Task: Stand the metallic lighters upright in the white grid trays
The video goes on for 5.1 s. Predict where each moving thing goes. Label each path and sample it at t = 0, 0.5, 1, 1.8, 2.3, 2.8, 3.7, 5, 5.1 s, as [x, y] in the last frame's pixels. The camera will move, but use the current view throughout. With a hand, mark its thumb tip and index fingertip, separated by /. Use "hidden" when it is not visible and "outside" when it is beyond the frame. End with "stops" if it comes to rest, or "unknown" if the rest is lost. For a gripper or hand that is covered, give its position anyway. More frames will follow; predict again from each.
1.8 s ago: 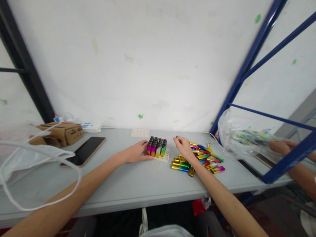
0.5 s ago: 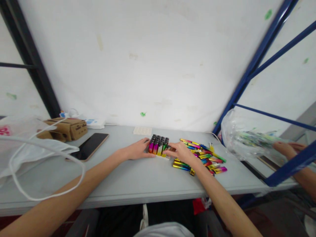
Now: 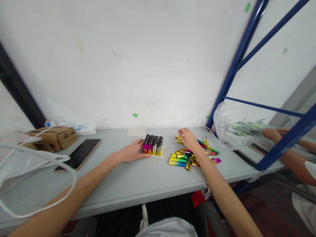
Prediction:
red and gold lighter: [179, 137] [175, 136] [176, 137] [177, 137] [176, 137] [174, 137] [166, 141] stops
right hand: [179, 134]/[177, 134] [178, 138]/[176, 137] [176, 128]/[175, 132] [171, 136]/[177, 141] [170, 136]/[175, 142] [168, 135]/[171, 140] [165, 140]/[168, 144] [180, 137]/[179, 140] [179, 138]/[180, 142]

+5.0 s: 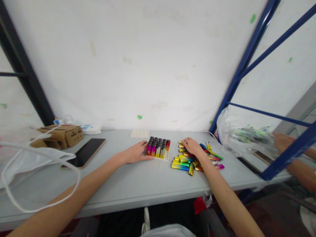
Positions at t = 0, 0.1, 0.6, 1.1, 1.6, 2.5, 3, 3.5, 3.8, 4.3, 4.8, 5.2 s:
blue and gold lighter: [182, 143] [181, 143] [180, 139] [181, 137] [178, 135] [179, 141] [173, 136] [168, 147] stops
right hand: [183, 141]/[182, 144] [181, 141]/[182, 146] [179, 139]/[180, 140] [175, 135]/[179, 138] [176, 133]/[174, 139] [178, 134]/[180, 145] [174, 135]/[171, 138] [169, 144]/[171, 143] [167, 146]/[171, 146] [168, 144]/[171, 147] [170, 143]/[175, 148] [201, 146]/[200, 145]

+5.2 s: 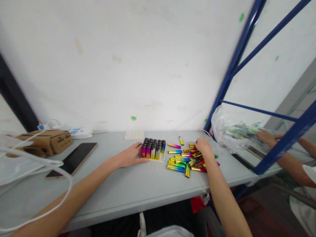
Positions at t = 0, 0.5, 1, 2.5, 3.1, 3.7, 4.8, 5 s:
blue and gold lighter: [198, 144] [178, 140] [175, 136] [172, 139] [163, 150] stops
silver and gold lighter: [203, 144] [203, 144] [203, 144] [203, 144] [203, 144] [203, 144] [181, 133] [175, 137]
right hand: [196, 144]/[195, 143] [178, 133]/[177, 129] [172, 136]/[172, 136] [172, 132]/[168, 142] [162, 147]/[165, 148] [163, 145]/[171, 150] [180, 125]/[180, 136] [175, 132]/[177, 140]

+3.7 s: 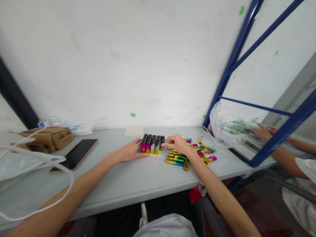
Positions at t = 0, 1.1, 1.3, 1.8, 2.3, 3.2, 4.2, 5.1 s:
silver and gold lighter: [200, 140] [180, 129] [174, 133] [172, 136] [166, 148] [162, 147] stops
silver and gold lighter: [180, 137] [180, 137] [180, 137] [180, 137] [180, 137] [180, 137] [179, 129] [171, 139]
right hand: [163, 141]/[170, 146] [179, 121]/[179, 132] [175, 128]/[176, 136] [172, 130]/[173, 140] [164, 144]/[165, 144] [184, 133]/[185, 136] [178, 124]/[178, 128] [170, 132]/[173, 141]

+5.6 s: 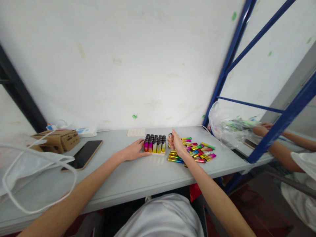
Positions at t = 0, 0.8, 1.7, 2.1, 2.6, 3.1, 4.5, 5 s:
white grid tray: [155, 151] [155, 151] [155, 151] [159, 140] [158, 134] stops
white grid tray: [136, 133] [136, 133] [136, 133] [136, 133] [136, 133] [140, 141] [160, 145] [161, 144]
silver and gold lighter: [159, 147] [159, 147] [159, 148] [163, 136] [163, 131] stops
silver and gold lighter: [170, 138] [165, 148] [163, 148] [167, 137] [166, 130] stops
magenta and gold lighter: [174, 141] [174, 141] [174, 141] [174, 141] [174, 141] [174, 141] [178, 128] [180, 131]
left hand: [151, 153]/[149, 147] [151, 153]/[150, 146] [151, 153]/[149, 146] [155, 144]/[151, 137] [157, 135]/[150, 130] [139, 148]/[139, 142] [155, 154]/[153, 144] [155, 155]/[151, 144]
right hand: [171, 129]/[172, 141] [163, 146]/[165, 144] [169, 141]/[173, 143] [173, 139]/[175, 140] [173, 142]/[172, 141] [174, 142]/[173, 142] [179, 121]/[177, 132] [178, 127]/[181, 136]

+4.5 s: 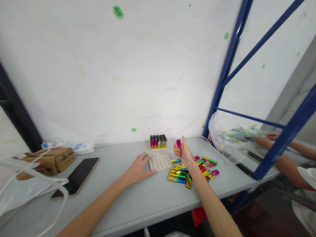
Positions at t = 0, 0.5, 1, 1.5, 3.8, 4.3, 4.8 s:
magenta and gold lighter: [179, 144] [181, 148] [165, 150] [153, 157] stops
green and gold lighter: hidden hidden [180, 151] [180, 151] [189, 141] [184, 143] [182, 147]
right hand: [179, 136]/[177, 147] [178, 142]/[182, 151] [163, 148]/[163, 150] [152, 158]/[151, 155] [188, 144]/[193, 143] [180, 138]/[180, 146] [177, 145]/[180, 152]

